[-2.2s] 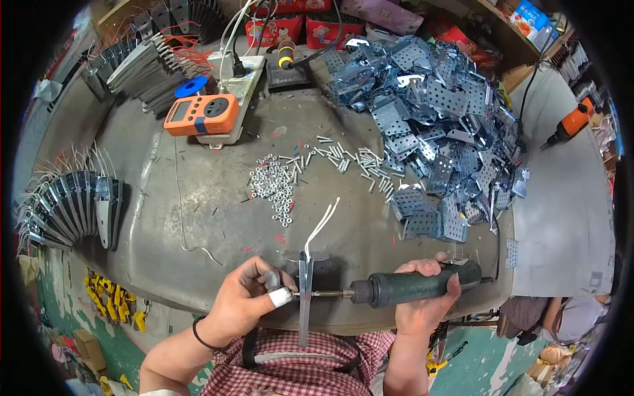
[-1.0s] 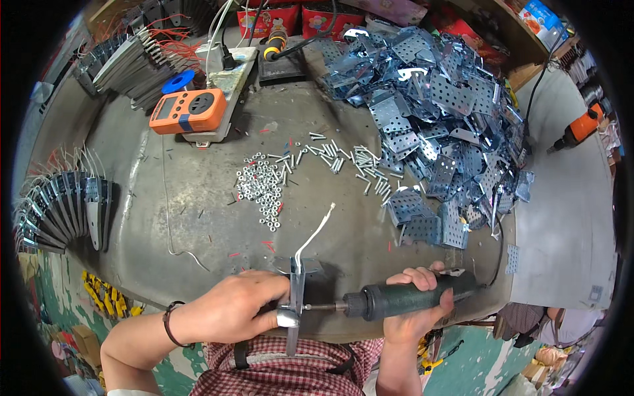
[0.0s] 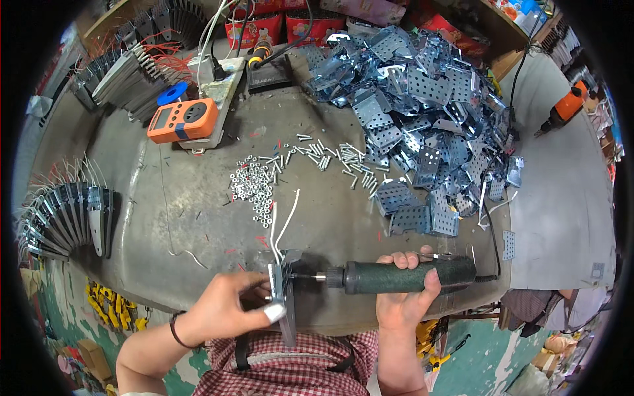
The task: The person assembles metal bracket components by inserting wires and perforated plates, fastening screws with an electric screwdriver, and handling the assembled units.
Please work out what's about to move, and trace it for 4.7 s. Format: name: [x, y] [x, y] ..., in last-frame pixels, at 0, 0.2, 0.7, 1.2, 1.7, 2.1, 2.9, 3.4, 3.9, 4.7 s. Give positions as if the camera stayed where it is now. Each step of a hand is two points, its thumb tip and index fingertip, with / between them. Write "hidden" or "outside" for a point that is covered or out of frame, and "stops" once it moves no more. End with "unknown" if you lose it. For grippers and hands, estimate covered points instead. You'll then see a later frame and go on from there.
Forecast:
dark green electric screwdriver: [401, 276] [404, 278] [408, 281] [405, 281] [409, 293] [407, 293] [406, 290] [406, 291] [406, 290] [413, 284]
metal plate assembly with white wires: [284, 297] [287, 299] [288, 297] [279, 293] [286, 290] [298, 294] [297, 288] [297, 288] [275, 283] [288, 258]
left hand: [278, 314]/[274, 283] [284, 317]/[273, 283] [282, 313]/[276, 277] [275, 310]/[272, 286] [281, 366]/[281, 307] [310, 342]/[299, 291] [242, 238]/[252, 222] [280, 303]/[263, 289] [251, 306]/[258, 281] [279, 281]/[280, 254]
right hand: [433, 271]/[427, 247] [439, 272]/[433, 245] [441, 274]/[433, 250] [432, 277]/[424, 251] [448, 286]/[434, 262] [451, 286]/[440, 260] [447, 284]/[436, 257] [453, 285]/[437, 263] [439, 287]/[425, 263] [444, 285]/[427, 256]

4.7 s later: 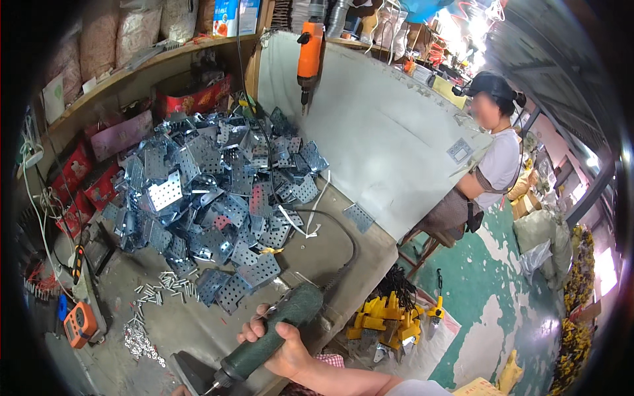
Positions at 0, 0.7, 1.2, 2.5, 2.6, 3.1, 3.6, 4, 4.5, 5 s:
dark green electric screwdriver: [269, 338] [325, 210] stops
metal plate assembly with white wires: [186, 377] [173, 389] outside hidden hidden hidden hidden hidden hidden hidden
left hand: [192, 394]/[183, 376] outside/[160, 394] outside [73, 333]/[58, 327] [73, 328]/[58, 323] [73, 332]/[62, 332] [77, 339]/[67, 338] [67, 322]/[53, 315] [67, 322]/[59, 313] [59, 330]/[53, 322]
right hand: [286, 324]/[262, 310] [279, 210]/[277, 196] [339, 182]/[341, 177] [210, 356]/[197, 345] [173, 366]/[153, 350] unknown

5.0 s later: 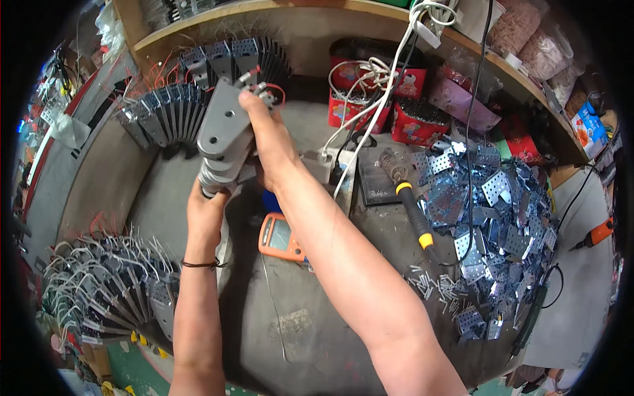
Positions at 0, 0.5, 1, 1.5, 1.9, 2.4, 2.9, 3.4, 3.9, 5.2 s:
stack of gray plates with red wires: [228, 137] [278, 264] [334, 262] [338, 282] [298, 259] [291, 260] [279, 268] [307, 279] [287, 272] [287, 272]
gray tapered plate with red wires: [225, 119] [248, 303] [340, 279] [330, 322] [311, 250] [320, 258] [322, 275] [346, 301] [408, 383] [396, 382]
perforated metal bracket: [417, 354] [417, 354] [417, 354] [417, 354] [417, 354] [417, 354] [417, 354] [410, 356] [409, 367] [386, 361]
left hand: [230, 188]/[222, 170] [271, 311]/[252, 269] [313, 313]/[308, 281] [329, 337]/[337, 289] [298, 335]/[309, 269] [303, 312]/[324, 265] [292, 317]/[326, 288] [314, 305]/[332, 282] [375, 373]/[387, 344] [382, 382]/[377, 367]
right hand: [246, 98]/[251, 102] [289, 274]/[268, 210] [384, 255]/[359, 236] [392, 285]/[376, 249] [280, 315]/[278, 306] [313, 320]/[307, 310] [341, 311]/[349, 276] [419, 356]/[424, 345] [421, 363]/[426, 358] [400, 374]/[412, 364]

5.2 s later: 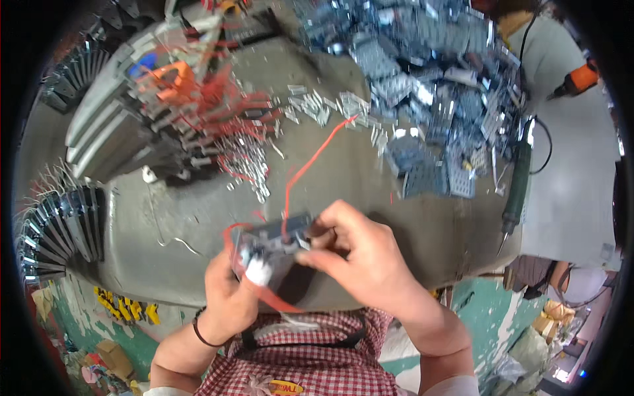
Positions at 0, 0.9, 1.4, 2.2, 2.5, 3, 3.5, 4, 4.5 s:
gray tapered plate with red wires: [266, 252] [262, 249] [314, 195] [445, 157] [442, 159] [442, 164] [367, 253] [331, 301] [323, 277]
perforated metal bracket: [284, 233] [265, 215] [296, 149] [336, 58] hidden hidden hidden hidden hidden
perforated metal bracket: hidden hidden hidden hidden [321, 149] [320, 153] [309, 267] [304, 272] [313, 238]
left hand: [269, 262]/[272, 243] [261, 249]/[266, 222] [351, 259]/[315, 159] [366, 89]/[342, 63] [303, 68]/[293, 58] [307, 168]/[335, 144] [291, 264]/[296, 247] [289, 276]/[295, 246] [313, 276]/[305, 274]
right hand: [304, 252]/[320, 233] [272, 242]/[261, 232] [310, 239]/[297, 185] [445, 176]/[465, 122] [437, 178]/[464, 124] [435, 181]/[469, 127] [367, 285]/[386, 229] [346, 326]/[334, 255] [391, 251]/[407, 215]

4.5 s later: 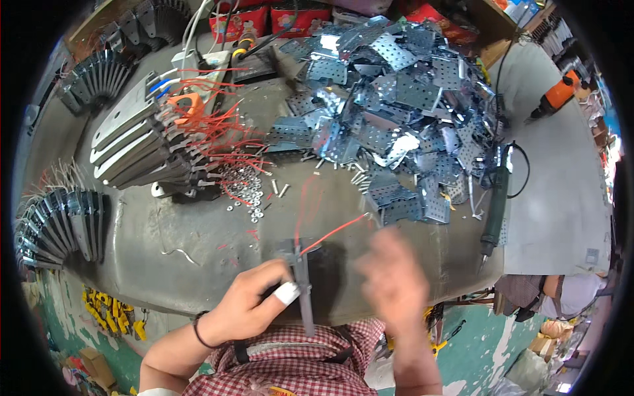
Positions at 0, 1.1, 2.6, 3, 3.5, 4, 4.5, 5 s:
dark green electric screwdriver: [496, 206] [405, 281] [405, 277] [409, 280] [408, 277] [406, 269] [405, 269] [412, 288]
perforated metal bracket: [297, 259] [293, 265] [293, 263] [294, 264] [298, 265] [288, 269] [287, 265] [304, 314]
left hand: [295, 291]/[288, 290] [286, 296]/[280, 293] [275, 291]/[257, 280] [278, 292]/[270, 282] [284, 309]/[284, 287] [286, 310]/[276, 271] [285, 308]/[277, 274] [298, 356]/[298, 310]
right hand: [369, 273]/[382, 239] [456, 271]/[441, 247] [452, 267]/[438, 243] [453, 270]/[439, 248] [454, 270]/[443, 247] [445, 266]/[436, 237] [443, 263]/[434, 239] [458, 284]/[448, 254]

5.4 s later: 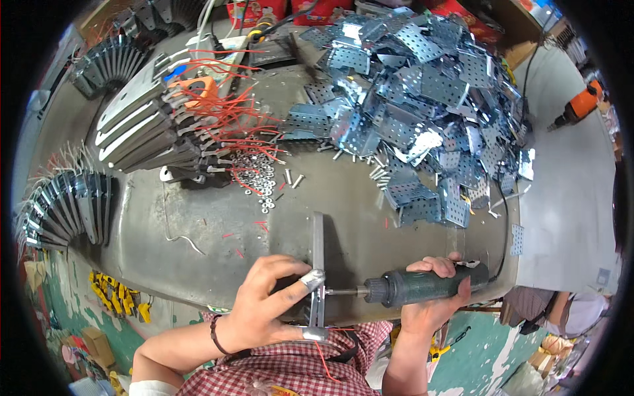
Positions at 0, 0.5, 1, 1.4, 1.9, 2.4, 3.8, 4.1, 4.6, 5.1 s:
dark green electric screwdriver: [424, 285] [427, 284] [422, 286] [430, 287] [436, 281] [497, 248] [497, 221] stops
gray tapered plate with red wires: [318, 272] [317, 266] [317, 266] [317, 265] [314, 262] [321, 271] [95, 209] stops
gray tapered plate with red wires: [127, 96] [127, 96] [127, 96] [127, 96] [127, 96] [127, 96] [116, 107] [274, 320] [236, 272] [234, 279]
perforated metal bracket: hidden hidden hidden hidden hidden hidden [343, 261] [304, 294] [236, 240] [239, 247]
left hand: [321, 334]/[317, 279] [262, 234]/[265, 223] [293, 291]/[281, 274] [295, 298]/[295, 281] [305, 301]/[291, 293] [299, 269]/[310, 249] [144, 153]/[136, 107] [266, 307]/[292, 270] [232, 255]/[247, 239] [233, 267]/[238, 255]
right hand: [470, 281]/[461, 254] [470, 280]/[461, 253] [468, 282]/[459, 257] [476, 283]/[465, 258] [470, 284]/[463, 255] [519, 232]/[509, 214] [358, 259]/[363, 248] [323, 286]/[321, 272] [303, 208]/[304, 195] [274, 272]/[269, 261]

